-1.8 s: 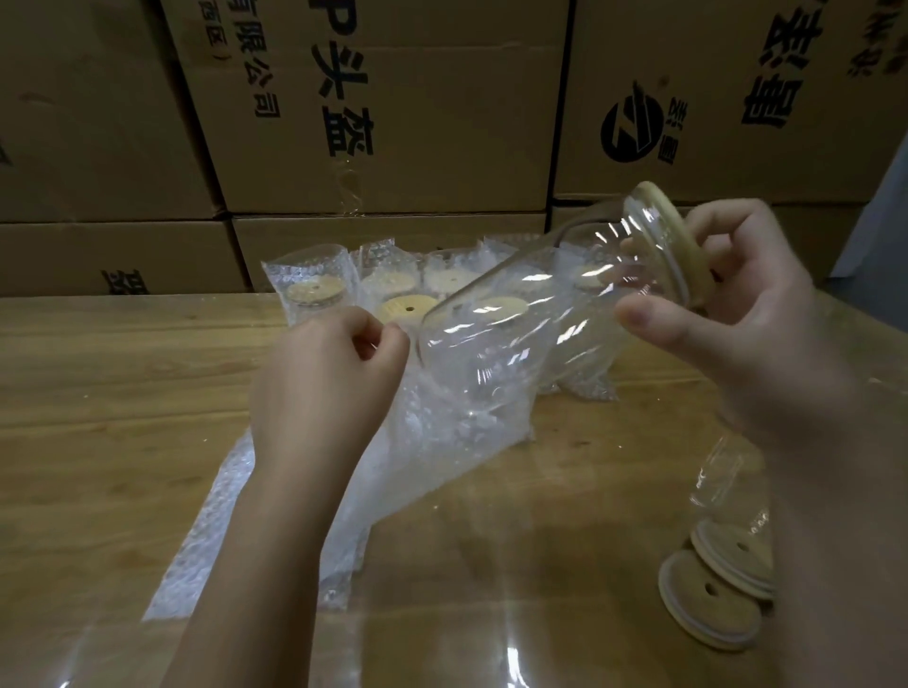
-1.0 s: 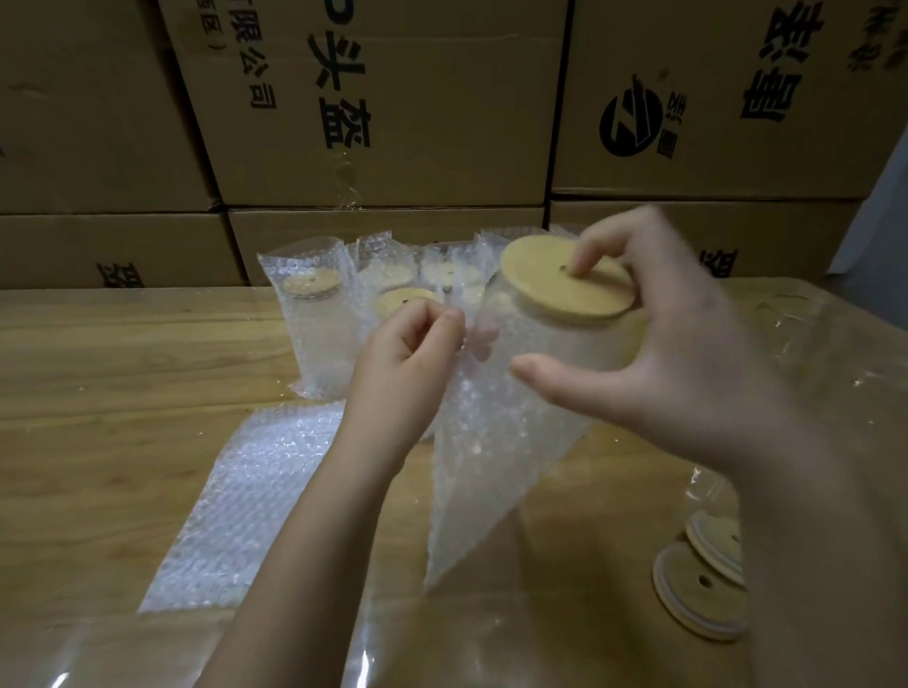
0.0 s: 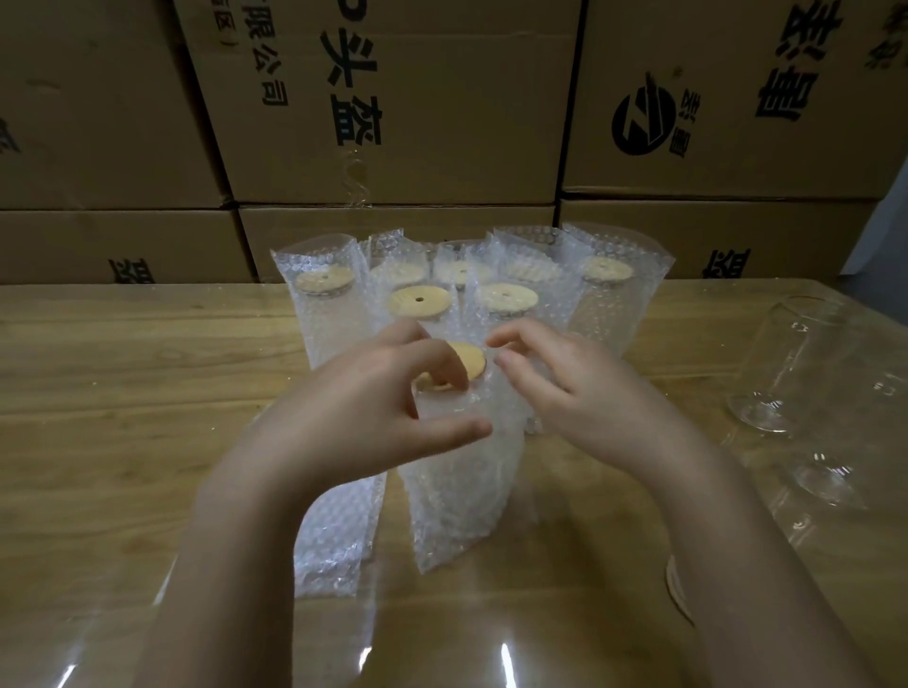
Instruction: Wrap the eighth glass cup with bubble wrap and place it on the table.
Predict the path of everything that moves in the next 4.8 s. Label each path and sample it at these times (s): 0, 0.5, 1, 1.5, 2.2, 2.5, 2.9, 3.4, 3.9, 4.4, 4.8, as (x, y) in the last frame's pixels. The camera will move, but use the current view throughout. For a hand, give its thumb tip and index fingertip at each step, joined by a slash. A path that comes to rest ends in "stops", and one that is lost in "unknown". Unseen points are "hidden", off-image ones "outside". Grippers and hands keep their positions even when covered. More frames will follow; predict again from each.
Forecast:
glass cup with wooden lid: (461, 433) (464, 432) (471, 457) (474, 429) (479, 431) (483, 430) (493, 443) (495, 426) (590, 409) (618, 362) (579, 361)
bubble wrap bag: (460, 457) (463, 451) (463, 454) (471, 420) (474, 424) (477, 420) (489, 426) (492, 418) (578, 393) (625, 357) (582, 353)
left hand: (494, 427)/(476, 393) (436, 384)/(429, 381) (389, 370)/(403, 363) (398, 340)/(391, 345) (396, 337)/(397, 334) (396, 335)/(398, 327) (445, 440)/(435, 344) (475, 444)/(478, 385) (490, 423)/(494, 414) (479, 428)/(482, 408) (479, 428)/(482, 406)
right hand: (495, 351)/(477, 344) (530, 338)/(527, 344) (542, 371)/(525, 366) (558, 318)/(550, 327) (556, 325)/(547, 336) (567, 316)/(552, 319) (577, 437)/(546, 322) (499, 466)/(496, 375) (616, 425)/(583, 375) (588, 361)/(648, 334) (552, 369)/(614, 328)

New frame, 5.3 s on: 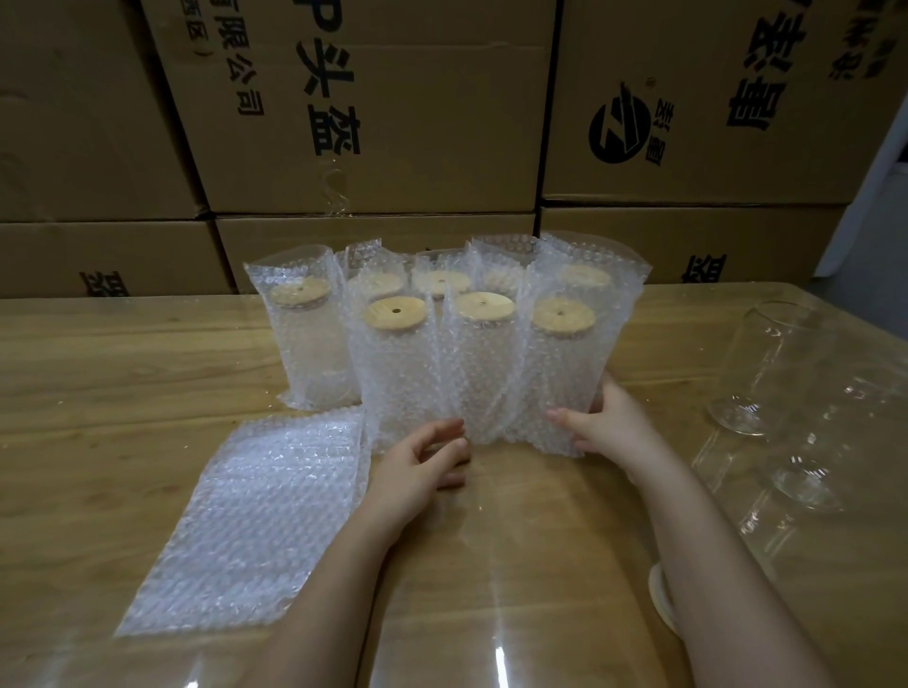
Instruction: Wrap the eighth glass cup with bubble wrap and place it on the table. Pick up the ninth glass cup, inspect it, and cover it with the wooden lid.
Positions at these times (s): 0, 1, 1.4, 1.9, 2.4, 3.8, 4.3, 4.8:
clear glass cup: (840, 437) (840, 437) (851, 438) (638, 370) (483, 468) (473, 474) (472, 469) (466, 465)
left hand: (461, 441)/(463, 420) (485, 486)/(476, 514) (484, 497)/(475, 529) (408, 455)/(436, 471) (426, 449)/(417, 430) (427, 449)/(411, 409) (391, 438)/(413, 418) (383, 437)/(407, 424)
right hand: (543, 408)/(570, 360) (639, 383)/(642, 362) (825, 415)/(823, 353) (700, 382)/(751, 346) (530, 460)/(538, 423) (533, 456)/(548, 401) (560, 456)/(535, 409) (565, 451)/(508, 441)

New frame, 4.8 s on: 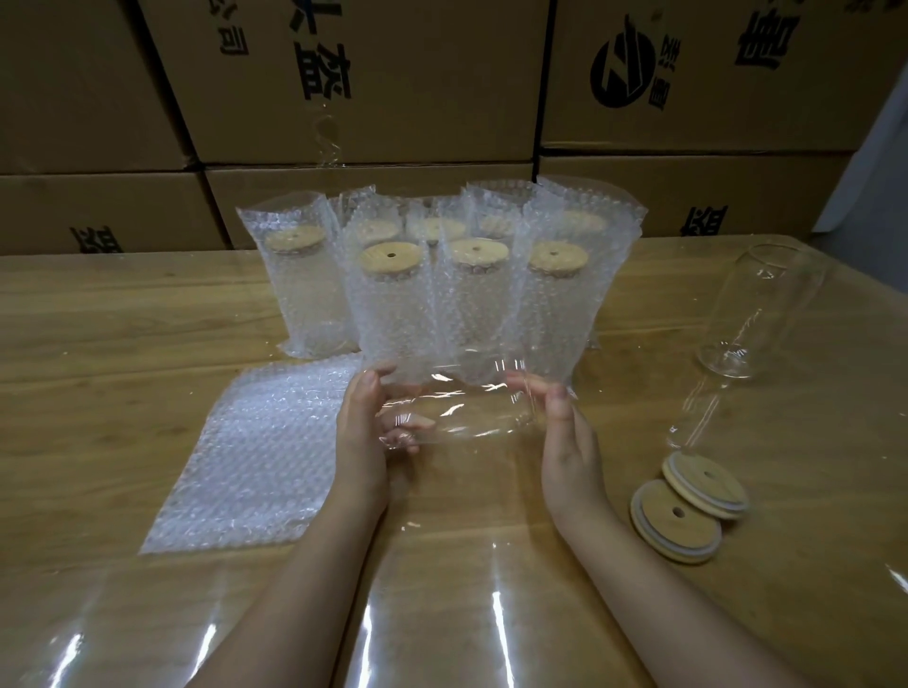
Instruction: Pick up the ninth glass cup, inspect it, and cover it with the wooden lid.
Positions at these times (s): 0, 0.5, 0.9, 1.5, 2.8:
clear glass cup: (460, 400) (460, 389) (471, 411) (461, 404) (493, 407)
left hand: (380, 372)/(404, 365) (399, 373)/(392, 354) (418, 386)/(413, 362) (405, 381)/(399, 350) (445, 390)/(420, 338)
right hand: (554, 384)/(501, 379) (528, 395)/(529, 351) (541, 388)/(546, 338) (523, 386)/(511, 369) (556, 366)/(540, 366)

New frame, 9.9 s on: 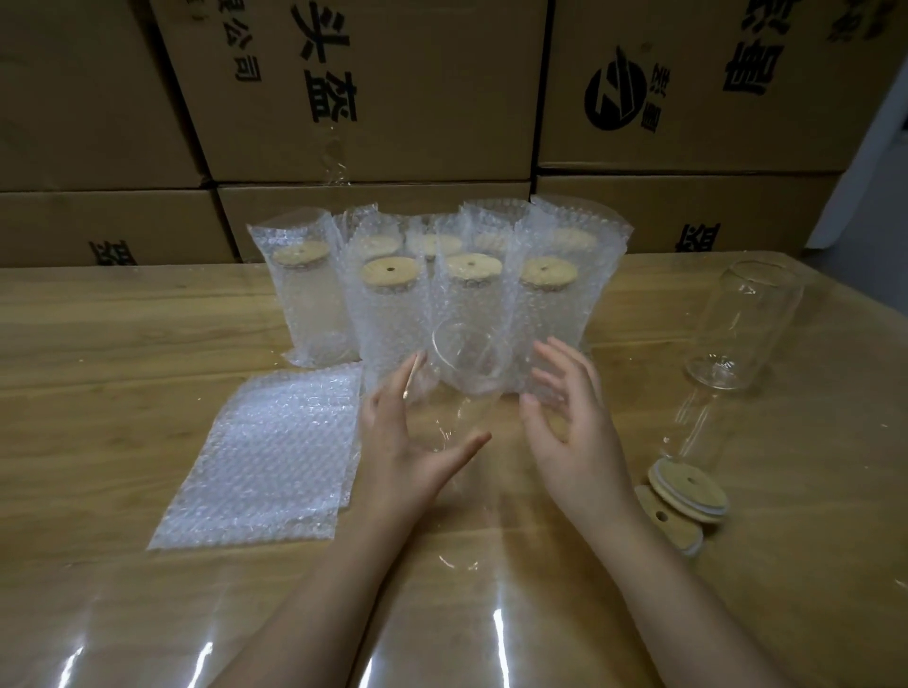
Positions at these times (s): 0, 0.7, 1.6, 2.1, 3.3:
clear glass cup: (451, 393) (457, 404) (472, 417) stops
round wooden lid: (688, 489) (678, 479) (471, 339) stops
left hand: (486, 433)/(421, 354) (503, 445)/(447, 358) (508, 443)/(448, 356) (464, 378)/(434, 328) (470, 426)/(454, 382)
right hand: (521, 385)/(529, 332) (676, 521)/(628, 469) (462, 360)/(486, 317) (453, 380)/(480, 327) (442, 435)/(472, 370)

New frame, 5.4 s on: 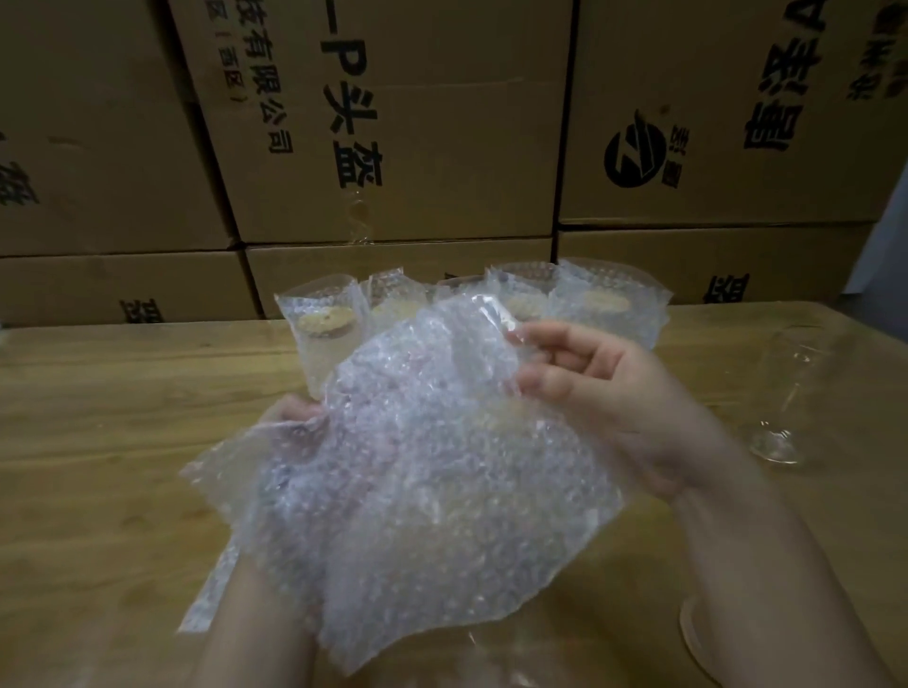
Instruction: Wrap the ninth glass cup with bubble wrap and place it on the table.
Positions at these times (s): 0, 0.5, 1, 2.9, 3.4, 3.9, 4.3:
round wooden lid: hidden hidden hidden hidden hidden (508, 402) (511, 420)
bubble wrap bag: (418, 482) (405, 554) (408, 537) hidden hidden hidden (415, 486)
right hand: (527, 391)/(504, 343) (437, 401)/(436, 403) (394, 425)/(383, 427) unknown

